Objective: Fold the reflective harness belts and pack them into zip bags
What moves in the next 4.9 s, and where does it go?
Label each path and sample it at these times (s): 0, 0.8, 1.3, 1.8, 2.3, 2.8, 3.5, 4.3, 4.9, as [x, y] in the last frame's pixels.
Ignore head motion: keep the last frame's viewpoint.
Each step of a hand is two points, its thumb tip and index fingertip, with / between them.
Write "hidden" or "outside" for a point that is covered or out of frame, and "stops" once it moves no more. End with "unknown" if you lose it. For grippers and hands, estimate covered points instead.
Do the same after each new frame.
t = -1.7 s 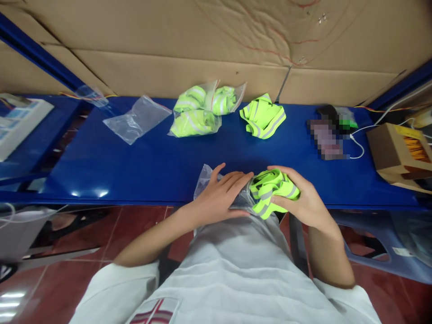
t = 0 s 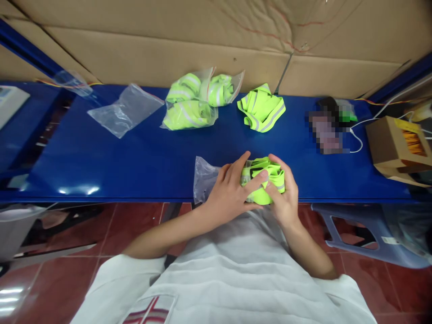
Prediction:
neon yellow reflective harness belt: [263, 180] [261, 203] [263, 200] [259, 195] [254, 197] [258, 199] [260, 198] [256, 188] [249, 179]
clear plastic zip bag: [213, 182] [212, 184] [213, 187] [214, 186] [212, 185] [214, 183] [216, 183] [240, 192] [243, 182]
left hand: [260, 205]/[263, 170] [249, 204]/[254, 177] [249, 201]/[257, 180] [251, 207]/[258, 167] [249, 211]/[259, 172] [255, 204]/[265, 171] [254, 202]/[264, 166] [278, 203]/[281, 179] [281, 186]/[287, 132]
right hand: [264, 181]/[269, 158] [253, 209]/[255, 187] [251, 195]/[257, 186] [257, 191]/[262, 175] [248, 211]/[250, 186] [257, 204]/[253, 192] [253, 209]/[252, 184] [266, 183]/[265, 171] [261, 160]/[259, 156]

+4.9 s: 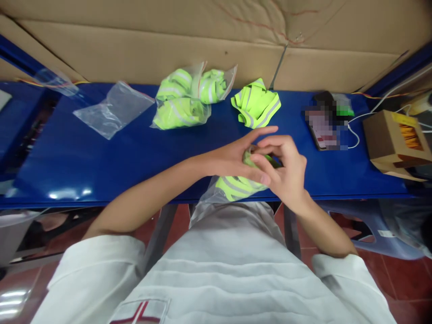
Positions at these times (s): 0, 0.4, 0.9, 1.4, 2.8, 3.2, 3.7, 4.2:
neon yellow reflective harness belt: [242, 180] [224, 165] [226, 156] [232, 163] [223, 145] [224, 148] [231, 157] [233, 146]
clear plastic zip bag: [235, 183] [221, 167] [224, 157] [229, 163] [224, 139] [226, 144] [231, 152] [234, 141]
left hand: [273, 187]/[280, 130] [243, 155]/[251, 100] [240, 135]/[232, 120] [243, 147]/[249, 133] [225, 117]/[223, 117] [232, 130]/[236, 126] [232, 124]/[235, 129] [211, 100]/[231, 110]
right hand: [253, 160]/[251, 155] [233, 171]/[220, 142] [232, 144]/[232, 138] [236, 129]/[235, 137] [230, 149]/[224, 132] [233, 145]/[236, 130] [246, 129]/[249, 129] [263, 107]/[259, 119]

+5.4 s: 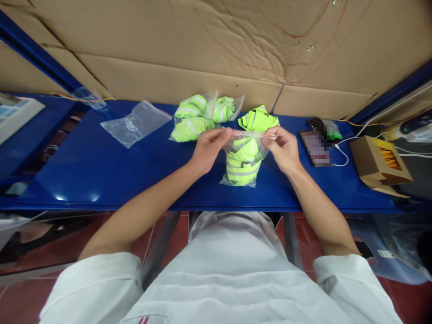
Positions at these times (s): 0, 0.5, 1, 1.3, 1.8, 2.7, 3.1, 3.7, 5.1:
neon yellow reflective harness belt: [243, 162] [246, 165] [247, 170] [247, 172] [247, 176] [249, 176] [246, 174] [254, 137] [209, 99]
clear plastic zip bag: [244, 158] [246, 162] [247, 166] [247, 169] [246, 173] [248, 174] [246, 174] [257, 137] [211, 101]
left hand: [233, 128]/[238, 135] [236, 134]/[240, 139] [244, 143]/[246, 141] [249, 148]/[248, 146] [251, 151]/[250, 148] [251, 149]/[252, 150] [247, 148]/[248, 148] [255, 163]/[236, 113] [147, 135]/[135, 108]
right hand: [262, 137]/[265, 139] [258, 143]/[260, 144] [256, 146]/[257, 147] [254, 150]/[256, 149] [254, 151]/[254, 152] [251, 150]/[253, 152] [253, 151]/[251, 148] [274, 129]/[271, 133] [239, 150]/[239, 155]

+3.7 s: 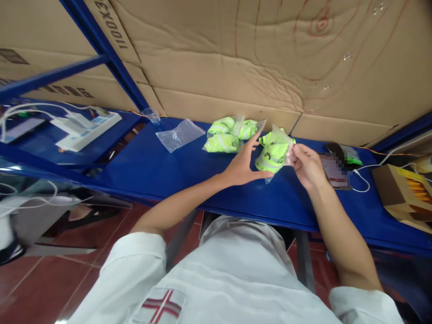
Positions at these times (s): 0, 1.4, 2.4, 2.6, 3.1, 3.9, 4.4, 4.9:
neon yellow reflective harness belt: [273, 154] [238, 122] stops
clear plastic zip bag: [275, 154] [240, 123] stops
clear plastic zip bag: [180, 135] [186, 133] [250, 163] [224, 164] [205, 166] stops
neon yellow reflective harness belt: [275, 134] [275, 134] [275, 134] [279, 143] [286, 147] [279, 160] [271, 156] [269, 156]
left hand: [273, 174]/[260, 133] [188, 144]/[184, 124] [241, 175]/[254, 158] [223, 173]/[235, 160] [244, 185]/[251, 166] [265, 156]/[261, 155] [253, 144]/[250, 149] unknown
right hand: [291, 148]/[288, 152] [259, 163]/[258, 168] [264, 159]/[257, 165] [275, 155]/[270, 147] [289, 138]/[285, 143] [300, 137]/[302, 128] [275, 163]/[272, 154] [264, 169]/[267, 161]

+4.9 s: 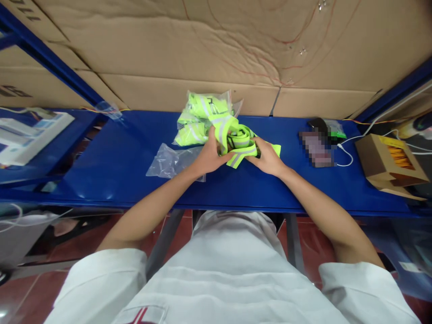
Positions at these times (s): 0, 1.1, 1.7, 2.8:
neon yellow reflective harness belt: [239, 142] [250, 143] stops
right hand: [244, 157]/[247, 147] [258, 151]/[252, 142] [254, 151]/[247, 140] [252, 152]/[241, 139]

